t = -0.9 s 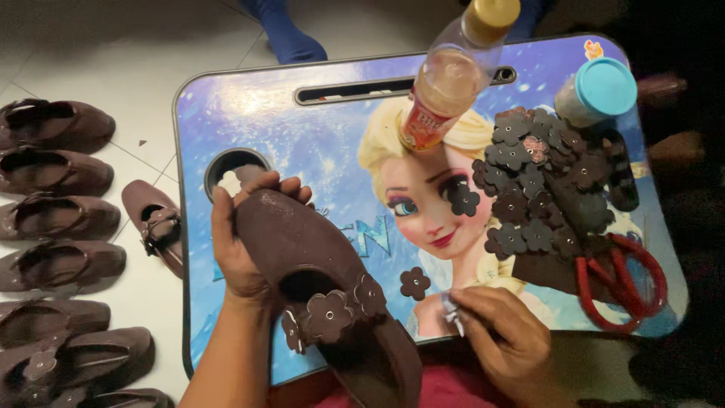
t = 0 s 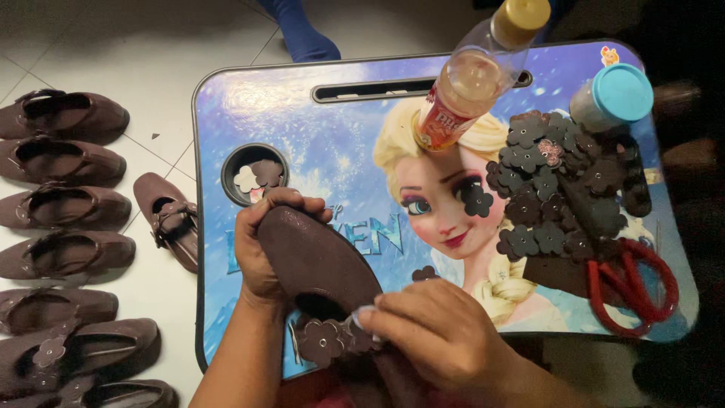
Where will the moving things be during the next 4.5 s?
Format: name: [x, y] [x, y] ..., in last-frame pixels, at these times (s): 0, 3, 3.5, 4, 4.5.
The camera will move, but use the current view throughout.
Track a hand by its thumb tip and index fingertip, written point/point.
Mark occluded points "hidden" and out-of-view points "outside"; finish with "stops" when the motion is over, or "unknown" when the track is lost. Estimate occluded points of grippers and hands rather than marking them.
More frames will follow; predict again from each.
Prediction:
left hand: [258, 204]/[295, 196] [90, 242]/[103, 231] [241, 226]/[211, 213] [239, 227]/[215, 221] [209, 289]/[150, 298]
right hand: [399, 340]/[378, 313] [451, 306]/[435, 296] [379, 243]/[344, 252] [403, 233]/[371, 246] [411, 195]/[381, 203]

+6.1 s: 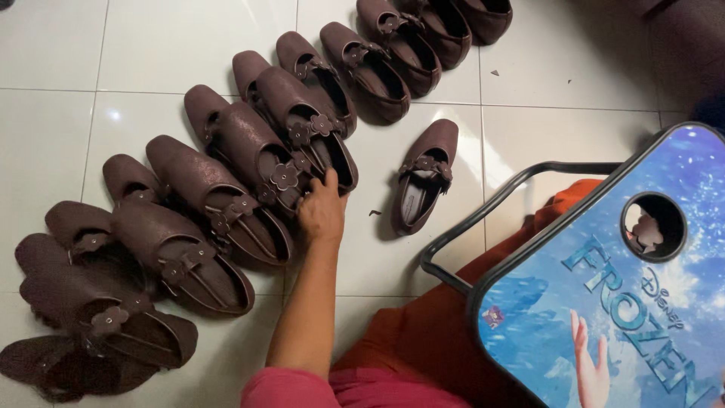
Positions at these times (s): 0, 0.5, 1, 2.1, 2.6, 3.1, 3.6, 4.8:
brown shoe with flower strap: [307, 127] [317, 138] [683, 122] outside stops
brown shoe with flower strap: [263, 161] [267, 159] [556, 80] [682, 231] stops
small white cloth: hidden hidden hidden outside [559, 395] outside outside outside
left hand: [353, 184]/[328, 166] [371, 198]/[343, 184] [530, 242]/[552, 237] [562, 301]/[617, 296] [554, 387]/[565, 365] outside outside [512, 386]/[532, 371]
right hand: [612, 317]/[576, 285] [618, 330]/[578, 298] outside outside outside/[576, 399] outside outside outside

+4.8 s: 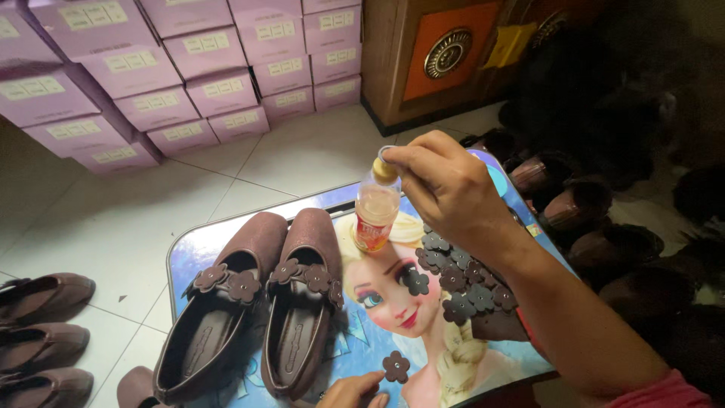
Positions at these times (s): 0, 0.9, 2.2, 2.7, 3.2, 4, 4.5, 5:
brown shoe with flower strap: [304, 297] [304, 297] [312, 342] [318, 336] [321, 331] [321, 327] [318, 323] [319, 330]
small white cloth: [387, 152] [532, 181] [368, 349] [366, 354] [371, 340] [349, 358] [351, 358] [377, 357]
plastic bottle with gold cap: [377, 207] [488, 178] [395, 200] stops
left hand: [399, 385]/[390, 359] [399, 405]/[393, 384] outside/[292, 397] [263, 381]/[250, 369] [289, 352]/[288, 351] [299, 345]/[296, 359] [329, 367]/[311, 374] [330, 401]/[319, 364]
right hand: [401, 172]/[389, 154] [538, 151]/[529, 154] [376, 360]/[365, 348] [374, 367]/[363, 356] [379, 358]/[368, 342] [361, 388]/[347, 358] [364, 382]/[351, 361] [389, 381]/[380, 359]

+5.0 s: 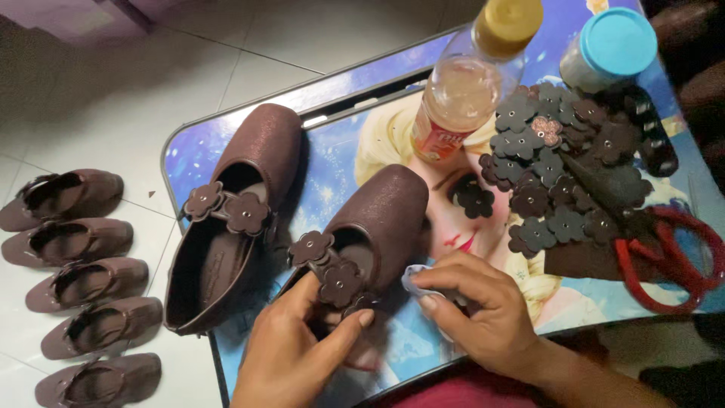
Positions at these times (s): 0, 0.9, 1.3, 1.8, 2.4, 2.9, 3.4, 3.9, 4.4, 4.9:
brown shoe with flower strap: [349, 266] [383, 269] [388, 269] [390, 263] [389, 269] stops
small white cloth: [417, 281] [408, 280] [408, 281] [397, 272] [417, 300] [406, 312] [397, 308] [405, 307] [418, 301] [455, 275]
left hand: [364, 320]/[352, 281] [379, 295]/[373, 261] [385, 297]/[378, 260] [400, 299]/[387, 265] [386, 293]/[374, 259] [389, 291]/[378, 256] [375, 279]/[382, 256] [389, 278]/[402, 262] [380, 275]/[394, 262] [410, 315]/[400, 292]
right hand: [430, 305]/[420, 284] [421, 306]/[409, 280] [423, 309]/[407, 282] [421, 306]/[395, 273] [433, 323]/[419, 301] [421, 326]/[404, 311] [417, 329]/[399, 311] [421, 326]/[401, 309] [435, 320]/[415, 299] [473, 295]/[455, 274]

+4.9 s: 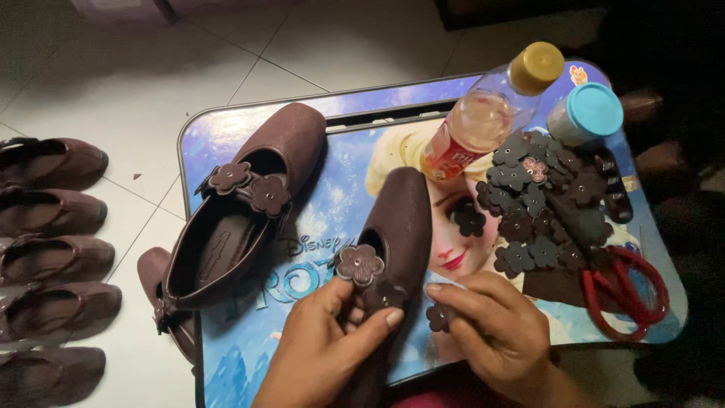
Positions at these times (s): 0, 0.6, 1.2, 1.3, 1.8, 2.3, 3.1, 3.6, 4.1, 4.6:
brown shoe with flower strap: [383, 278] [361, 308] [361, 301] [361, 302] [367, 298] [371, 297] [370, 294] [370, 290] [378, 294] [374, 296]
small white cloth: [442, 288] [402, 292] [401, 301] [402, 293] [400, 293] [398, 285] [368, 298] [363, 291] [395, 277] [425, 264]
left hand: [395, 322]/[386, 301] [363, 339]/[346, 320] [373, 334]/[357, 316] [373, 332]/[357, 312] [384, 327]/[369, 306] [380, 317]/[364, 295] [382, 341]/[367, 304] [379, 338]/[369, 304] [396, 343]/[368, 293] [392, 327]/[367, 295]
right hand: [456, 309]/[443, 285] [417, 314]/[396, 291] [415, 320]/[394, 302] [418, 317]/[395, 298] [413, 313]/[393, 297] [411, 301]/[395, 284] [384, 328]/[359, 302] [377, 326]/[353, 301] [413, 271]/[391, 249] [431, 281]/[417, 260]

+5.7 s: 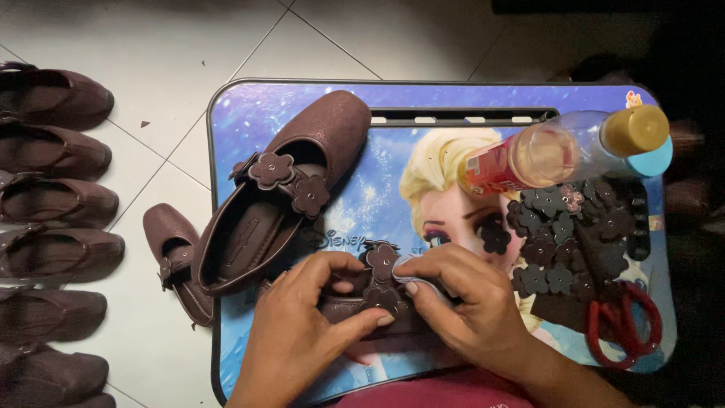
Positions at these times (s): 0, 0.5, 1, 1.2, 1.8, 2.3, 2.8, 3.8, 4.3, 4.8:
brown shoe with flower strap: [379, 297] [381, 301] [381, 303] [381, 303] [377, 305] [373, 306] [371, 303] [375, 303] [373, 303] [365, 280]
small white cloth: [410, 273] [402, 273] [397, 276] [396, 276] [396, 278] [392, 293] [400, 305] [405, 309] [452, 260] [607, 258]
left hand: [385, 318]/[362, 274] [382, 326]/[374, 287] [378, 328]/[365, 292] [379, 327]/[362, 288] [373, 323]/[350, 293] [383, 328]/[361, 310] [381, 330]/[365, 317] [386, 331]/[368, 316] [388, 324]/[356, 307] [375, 327]/[368, 313]
right hand: [413, 289]/[406, 272] [414, 290]/[403, 272] [407, 293]/[398, 276] [407, 294]/[397, 276] [408, 300]/[396, 281] [399, 310]/[388, 295] [392, 311]/[382, 294] [394, 317]/[388, 303] [457, 267]/[449, 254] [598, 254]/[614, 231]

